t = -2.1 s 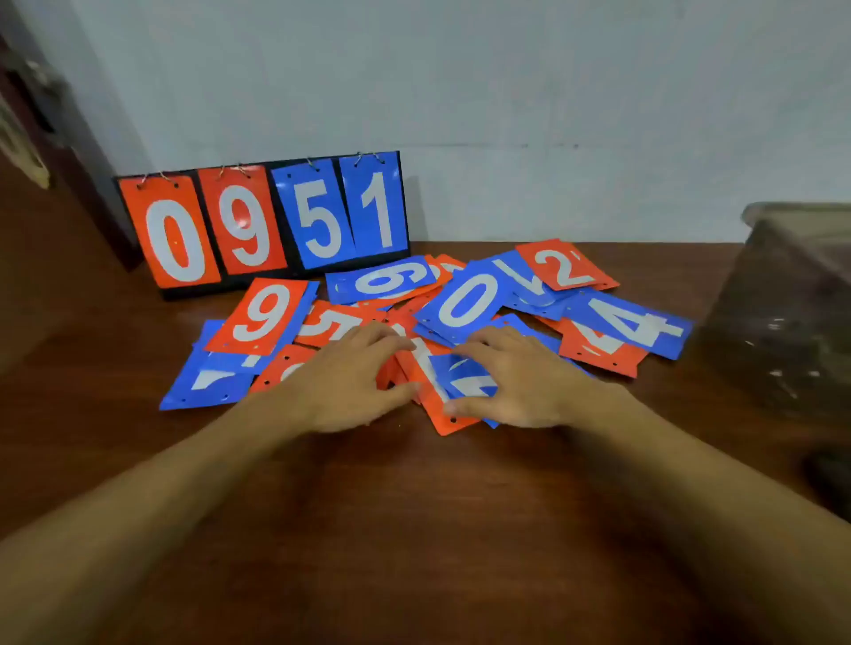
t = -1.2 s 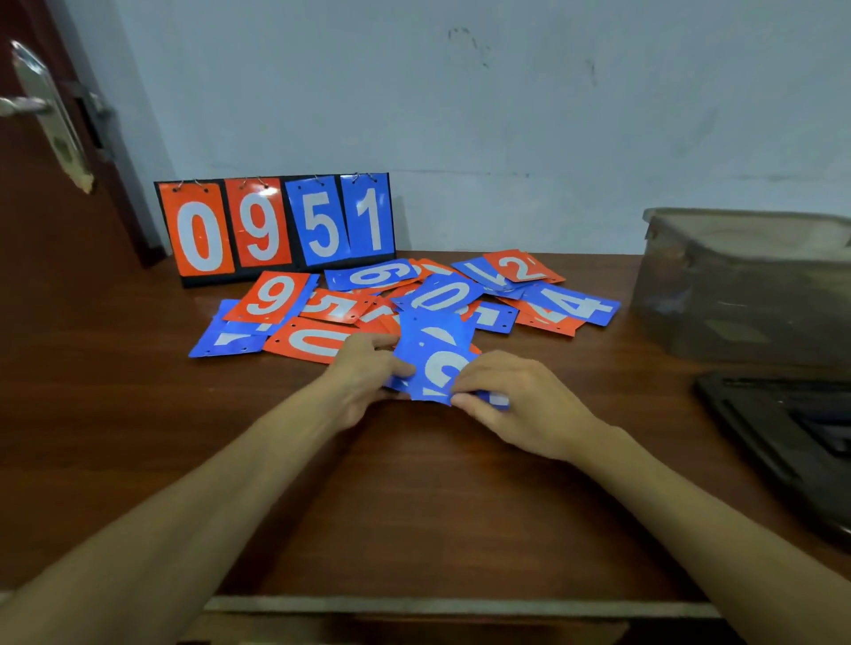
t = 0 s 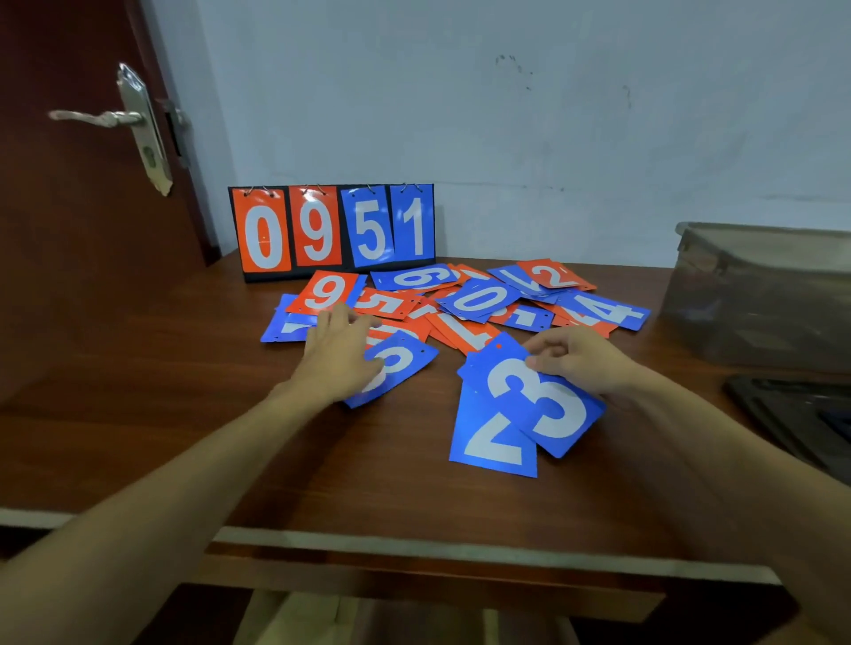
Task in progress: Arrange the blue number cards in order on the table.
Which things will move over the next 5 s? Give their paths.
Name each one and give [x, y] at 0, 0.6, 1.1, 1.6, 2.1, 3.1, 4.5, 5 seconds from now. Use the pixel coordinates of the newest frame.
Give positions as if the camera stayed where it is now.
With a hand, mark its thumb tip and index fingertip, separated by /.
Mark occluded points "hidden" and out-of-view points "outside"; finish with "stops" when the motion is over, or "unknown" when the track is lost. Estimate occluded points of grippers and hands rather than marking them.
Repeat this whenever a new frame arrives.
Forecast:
blue number 2 card: [492, 432] [462, 365] [406, 394] [258, 433] [247, 434] [227, 423] stops
blue number 3 card: [535, 395] [567, 370] [484, 429] [341, 449] [316, 448] stops
blue number 8 card: [388, 366] [356, 375] [356, 375] [356, 375] [380, 373] [495, 371] [408, 321] [443, 309]
blue number 0 card: [479, 299] [479, 299] [479, 299] [479, 299] [479, 299] [479, 299] [479, 310] [527, 351]
left hand: [383, 358]/[377, 324] [461, 363]/[443, 348] [410, 397]/[391, 355] [254, 439]/[232, 361] [269, 440]/[289, 398] [482, 355]/[481, 317] [398, 318]/[402, 298] [426, 303]/[435, 292]
right hand: [524, 359]/[519, 351] [573, 347]/[579, 345] [495, 405]/[490, 369] [364, 407]/[376, 382] [384, 385]/[399, 359] [494, 363]/[496, 347] [512, 312]/[498, 309] [568, 331]/[564, 311]

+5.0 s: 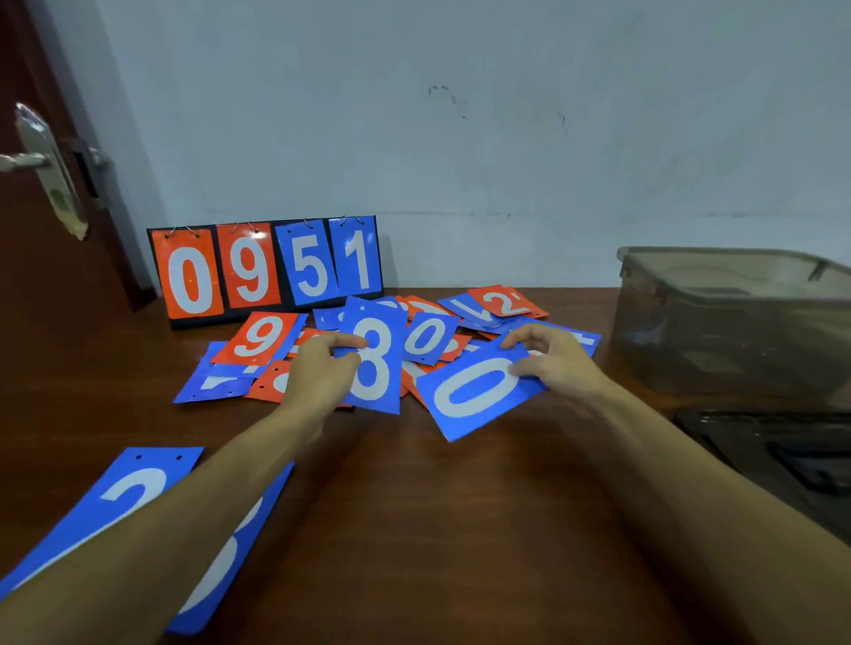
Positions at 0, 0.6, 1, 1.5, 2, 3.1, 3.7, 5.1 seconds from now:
blue number 8 card: [371, 356] [365, 360] [246, 408] [62, 493] [85, 492] [617, 506] [603, 522] [603, 522]
blue number 0 card: [476, 387] [380, 421] [134, 415] outside outside stops
blue number 0 card: [427, 336] [427, 336] [427, 336] [427, 336] [427, 336] [427, 336] [427, 336] [443, 386]
blue number 5 card: [477, 351] [477, 351] [477, 351] [477, 351] [477, 351] [477, 351] [477, 351] [438, 465]
red number 1 card: [416, 383] [416, 383] [416, 383] [416, 383] [416, 383] hidden [423, 377] [370, 359]
left hand: [353, 350]/[364, 337] [352, 413]/[362, 370] [70, 435]/[83, 386] outside outside/[21, 426] [469, 415]/[485, 412] [387, 361]/[396, 352] [401, 371]/[380, 359]
right hand: [508, 370]/[502, 350] [402, 349]/[406, 343] [293, 365]/[289, 364] [123, 410]/[121, 409] [148, 401]/[150, 398] [564, 419]/[563, 413] [408, 401]/[423, 354] [447, 360]/[458, 337]

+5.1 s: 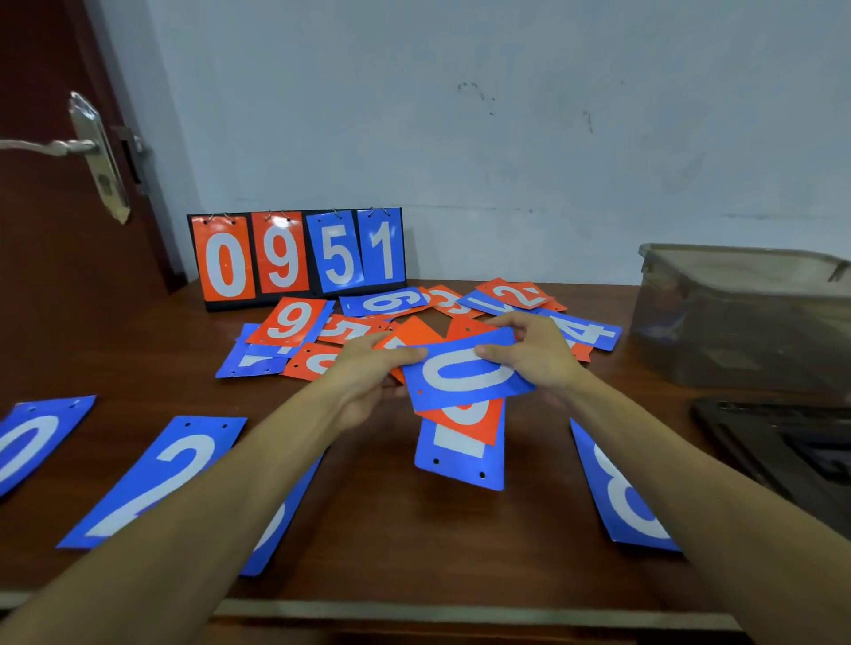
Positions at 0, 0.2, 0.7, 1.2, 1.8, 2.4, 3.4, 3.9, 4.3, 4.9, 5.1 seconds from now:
blue number 0 card: [468, 370] [456, 341] [452, 379] [410, 352] [152, 370] outside stops
red number 8 card: [465, 412] [426, 384] [397, 414] [320, 365] outside outside [410, 326] [467, 362] [511, 369] [579, 378] [579, 382]
blue number 5 card: [460, 446] [441, 430] [388, 467] [329, 417] [30, 408] [30, 440] [375, 386] [421, 327] [472, 369] [487, 344] [484, 346]
red number 1 card: [406, 339] [386, 342] [381, 358] [280, 330] outside outside [336, 327] [384, 316] [454, 343] [519, 372] [518, 374]
left hand: [433, 352]/[412, 341] [427, 350]/[416, 343] [416, 384]/[394, 345] [322, 351]/[299, 334] outside outside [361, 350]/[361, 342] [406, 318]/[409, 324] [498, 369]/[480, 352] [490, 333]/[472, 330] [487, 334]/[465, 333]
right hand: [474, 345]/[484, 324] [476, 329]/[487, 334] [438, 359]/[455, 311] [448, 320]/[447, 312] [187, 357]/[191, 349] [132, 366]/[114, 376] [432, 340]/[449, 313] [498, 347]/[495, 301] [524, 346]/[513, 312] [583, 349]/[565, 331] [573, 353]/[563, 325]

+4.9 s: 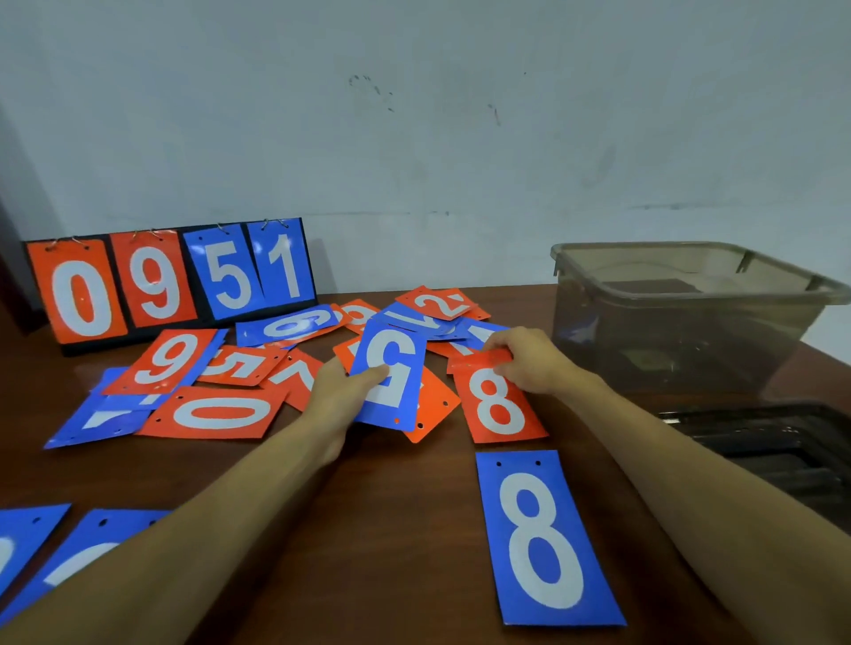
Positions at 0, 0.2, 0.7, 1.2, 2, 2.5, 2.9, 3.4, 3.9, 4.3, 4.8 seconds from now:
blue number 5 card: [388, 372] [385, 374] [365, 373] [323, 379] [334, 400] [324, 487] [355, 562] [331, 582] stops
red number 1 card: [428, 399] [428, 401] [318, 337] [242, 420] [278, 430] [182, 418] [214, 443] [233, 450] [256, 437] [202, 406] [60, 424]
left hand: [390, 359]/[373, 357] [387, 360]/[366, 360] [362, 369]/[347, 348] [212, 379]/[228, 375] [280, 402]/[264, 383] [167, 408]/[160, 389] [190, 444]/[182, 411] [206, 453]/[205, 418] [183, 420]/[187, 409] [138, 430]/[131, 413] outside
right hand: [499, 364]/[482, 345] [489, 370]/[478, 340] [375, 379]/[382, 365] [328, 382]/[314, 358] [336, 370]/[363, 336] [327, 453]/[326, 419] [345, 535]/[345, 495] [273, 456]/[294, 442] [274, 420]/[255, 380] [204, 382]/[219, 350] [60, 395]/[76, 366]

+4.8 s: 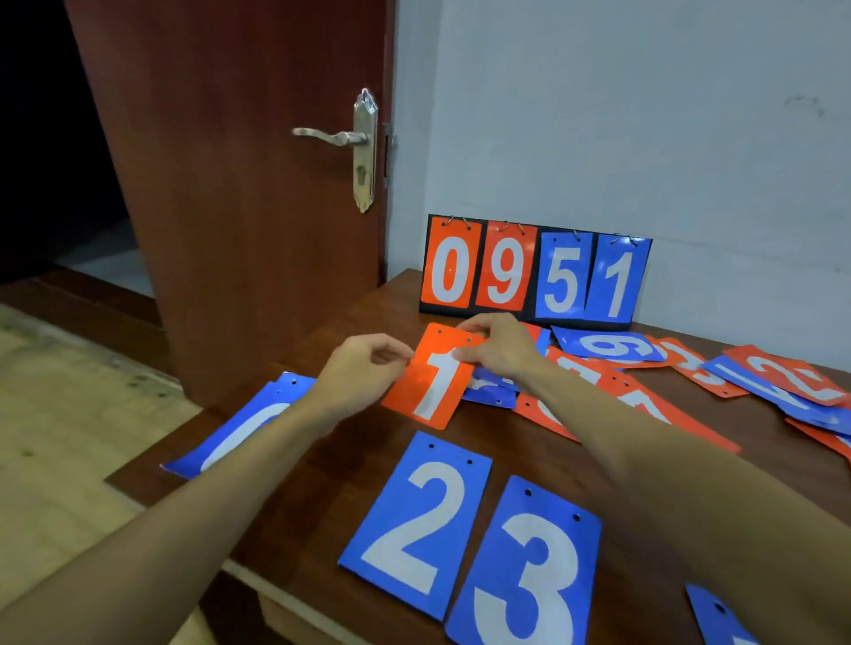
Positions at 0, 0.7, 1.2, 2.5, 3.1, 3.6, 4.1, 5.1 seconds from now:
red number 1 card: [437, 375] [426, 363] [407, 367] stops
red number 6 card: [512, 346] [512, 346] [518, 353] [800, 479] [850, 560] [763, 470] [830, 507] [722, 490]
blue number 4 card: hidden hidden hidden [753, 439] outside [726, 454] [725, 457] [672, 372]
blue number 1 card: hidden hidden hidden [696, 507] [750, 558] [701, 537] [673, 528] [639, 437]
left hand: [400, 360]/[416, 353] [416, 369]/[434, 357] [502, 344]/[496, 358] [683, 413]/[699, 415] [790, 467]/[789, 462] [740, 483]/[700, 444] [705, 463]/[676, 424] [654, 378]/[632, 358]
right hand: [452, 352]/[457, 331] [471, 408]/[475, 361] [533, 366]/[527, 368] [843, 484]/[808, 427] [827, 532]/outside [787, 415]/[819, 361] [849, 484]/outside [717, 470]/[730, 429]

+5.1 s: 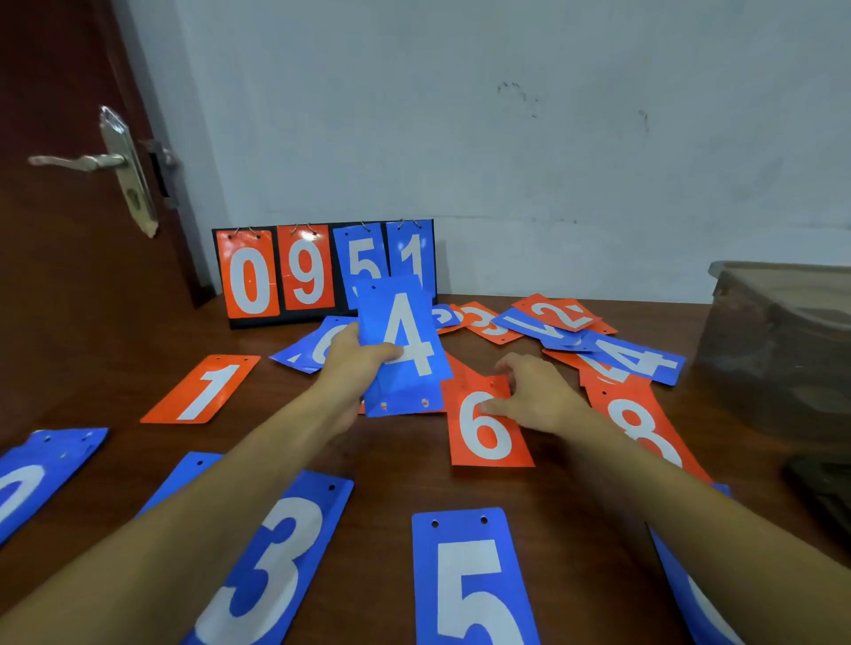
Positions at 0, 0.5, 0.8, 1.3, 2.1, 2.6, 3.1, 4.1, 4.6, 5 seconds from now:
blue number 4 card: [403, 335] [454, 349] [485, 398] [399, 464] [362, 609] stops
blue number 1 card: [403, 398] [447, 443] [421, 417] [250, 434] [282, 483] [324, 416] [298, 447] [76, 500] [22, 541] [22, 541]
blue number 5 card: hidden hidden [425, 320] [272, 343] [286, 382] [287, 350] [282, 372] outside [41, 399] [203, 383]
left hand: [403, 343]/[389, 329] [438, 355]/[440, 342] [432, 373]/[428, 355] [267, 391]/[266, 380] [308, 427]/[293, 405] [296, 369]/[304, 361] [273, 378]/[279, 372] outside [25, 405]/[33, 392] [204, 388]/[187, 391]
right hand: [477, 407]/[493, 369] [460, 362]/[481, 348] [492, 416]/[506, 358] [434, 416]/[424, 395] [383, 473]/[387, 449] [373, 400]/[372, 378] [329, 372]/[328, 366] [159, 439]/[168, 416] [157, 408]/[132, 422] [260, 352]/[253, 374]

